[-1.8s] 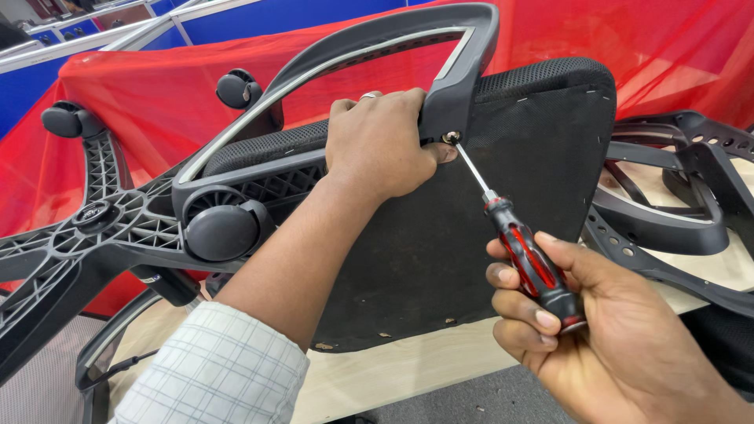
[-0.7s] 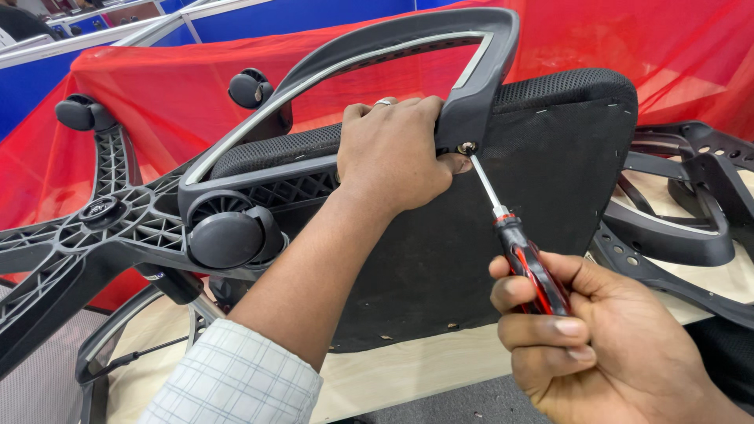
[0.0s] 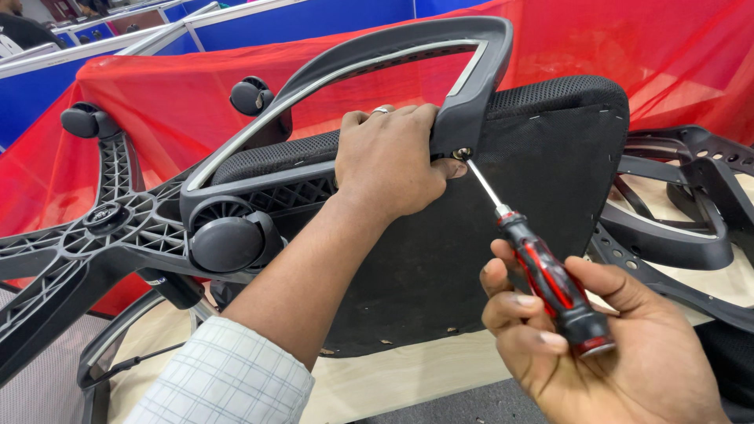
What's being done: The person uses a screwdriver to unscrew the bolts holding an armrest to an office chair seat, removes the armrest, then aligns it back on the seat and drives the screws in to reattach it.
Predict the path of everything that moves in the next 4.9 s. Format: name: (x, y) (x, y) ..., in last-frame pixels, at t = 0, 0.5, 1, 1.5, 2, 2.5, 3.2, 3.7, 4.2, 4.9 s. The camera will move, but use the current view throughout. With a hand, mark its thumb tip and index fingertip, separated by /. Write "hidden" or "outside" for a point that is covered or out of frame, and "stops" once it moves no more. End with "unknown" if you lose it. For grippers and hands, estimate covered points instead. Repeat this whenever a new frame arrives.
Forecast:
red and black screwdriver: (530, 253) (512, 252) (511, 255) (513, 255) (513, 251) (521, 253) (514, 256) (523, 256) (520, 255) (509, 251)
left hand: (462, 172)/(428, 142) (462, 170)/(429, 142) (463, 171)/(431, 133) (459, 165)/(432, 122) (458, 168)/(434, 121) (459, 170)/(431, 120) (457, 170)/(429, 125) stops
right hand: (577, 274)/(515, 263) (532, 268)/(500, 278) (542, 277)/(490, 278) (550, 262)/(491, 273) (542, 248)/(492, 281) (555, 254)/(490, 260) (524, 286)/(525, 296) (553, 277)/(517, 297) (552, 267)/(523, 297) (550, 263)/(486, 262)

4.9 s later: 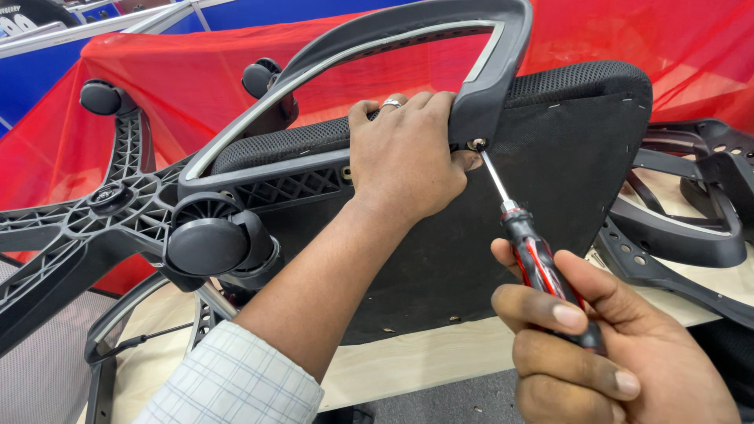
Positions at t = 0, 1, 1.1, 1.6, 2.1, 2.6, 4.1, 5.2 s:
red and black screwdriver: (530, 247) (528, 249) (530, 249) (530, 248) (523, 253) (534, 254) (524, 256) (572, 227)
right hand: (572, 262)/(505, 258) (545, 263)/(512, 276) (536, 271)/(523, 280) (565, 256)/(503, 274) (565, 250)/(504, 274) (553, 245)/(529, 268) (562, 280)/(501, 273) (637, 230)/(582, 246)

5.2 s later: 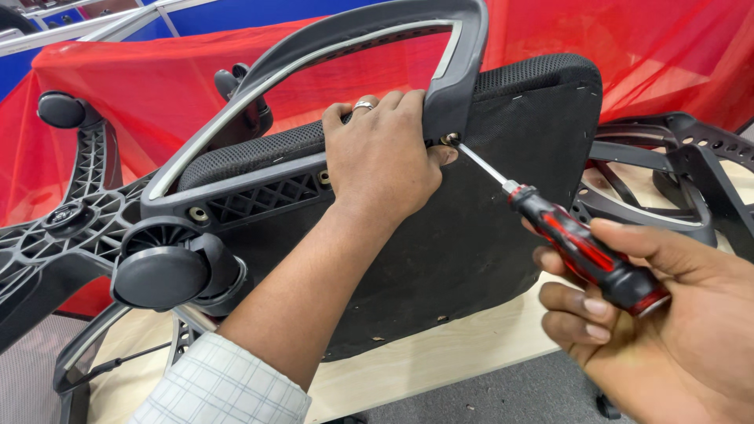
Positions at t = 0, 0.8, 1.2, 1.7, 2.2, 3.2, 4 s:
red and black screwdriver: (551, 221) (539, 226) (519, 240) (538, 229) (521, 232) (523, 230) (513, 223)
right hand: (612, 222)/(562, 240) (581, 218)/(537, 241) (554, 249)/(487, 264) (590, 237)/(517, 248) (565, 238)/(495, 250) (550, 245)/(534, 264) (543, 244)/(549, 234)

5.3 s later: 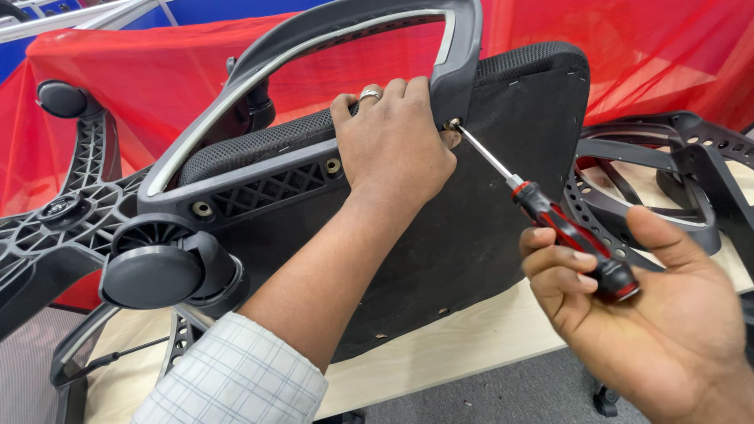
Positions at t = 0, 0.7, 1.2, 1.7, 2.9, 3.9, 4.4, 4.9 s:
red and black screwdriver: (542, 208) (533, 212) (544, 208) (525, 209) (550, 200) (551, 195) (526, 206) (539, 202)
right hand: (632, 224)/(552, 238) (546, 249)/(558, 223) (611, 218)/(548, 221) (528, 248)/(535, 208) (626, 204)/(584, 218) (612, 193)/(565, 225) (561, 203)/(506, 229) (632, 190)/(534, 228)

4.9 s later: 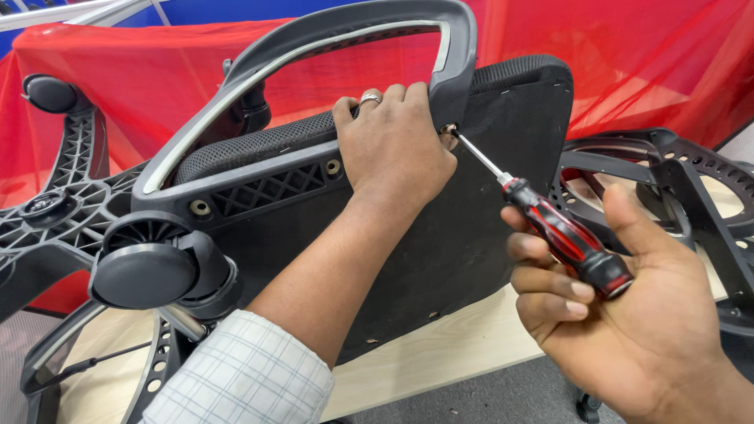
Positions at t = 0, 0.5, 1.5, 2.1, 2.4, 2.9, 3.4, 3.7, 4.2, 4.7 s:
red and black screwdriver: (534, 208) (521, 210) (523, 216) (514, 213) (520, 224) (512, 230) (533, 255) (536, 237) (533, 241) (533, 231)
small dark screw: (455, 132) (453, 133) (452, 135) (452, 133) (453, 138) (476, 132) (466, 153) (468, 139) stops
left hand: (447, 139)/(417, 107) (445, 141)/(414, 108) (446, 144)/(415, 107) (445, 144)/(414, 108) (443, 147)/(413, 108) (451, 156)/(412, 107) (455, 176)/(418, 122) (453, 167)/(420, 117) stops
right hand: (620, 198)/(528, 233) (540, 219)/(551, 226) (563, 213)/(529, 230) (523, 238)/(526, 200) (538, 238)/(516, 234) (534, 266)/(512, 235) (578, 290)/(538, 265) (574, 272)/(539, 245) (566, 277)/(535, 253) (578, 255)/(548, 232)

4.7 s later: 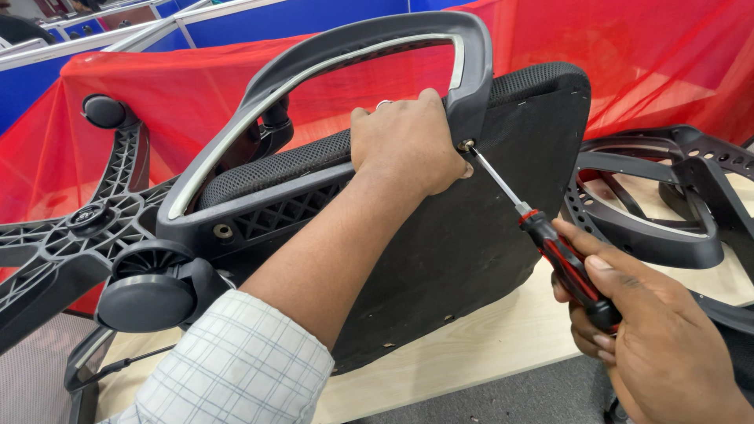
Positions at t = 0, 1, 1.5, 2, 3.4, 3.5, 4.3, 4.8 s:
red and black screwdriver: (545, 237) (552, 219) (544, 220) (516, 250) (540, 219) (542, 218) (547, 217) (556, 220)
small dark screw: (471, 147) (470, 144) (505, 145) (469, 148) stops
left hand: (467, 171)/(426, 128) (463, 166)/(426, 128) (467, 167)/(427, 123) (457, 155)/(427, 130) (465, 156)/(428, 128) (463, 157)/(426, 129) stops
right hand: (593, 260)/(561, 237) (600, 220)/(558, 234) (581, 236)/(518, 237) (548, 266)/(502, 272) (562, 236)/(552, 261) (566, 234)/(565, 249) (577, 222)/(549, 245) (626, 231)/(565, 235)

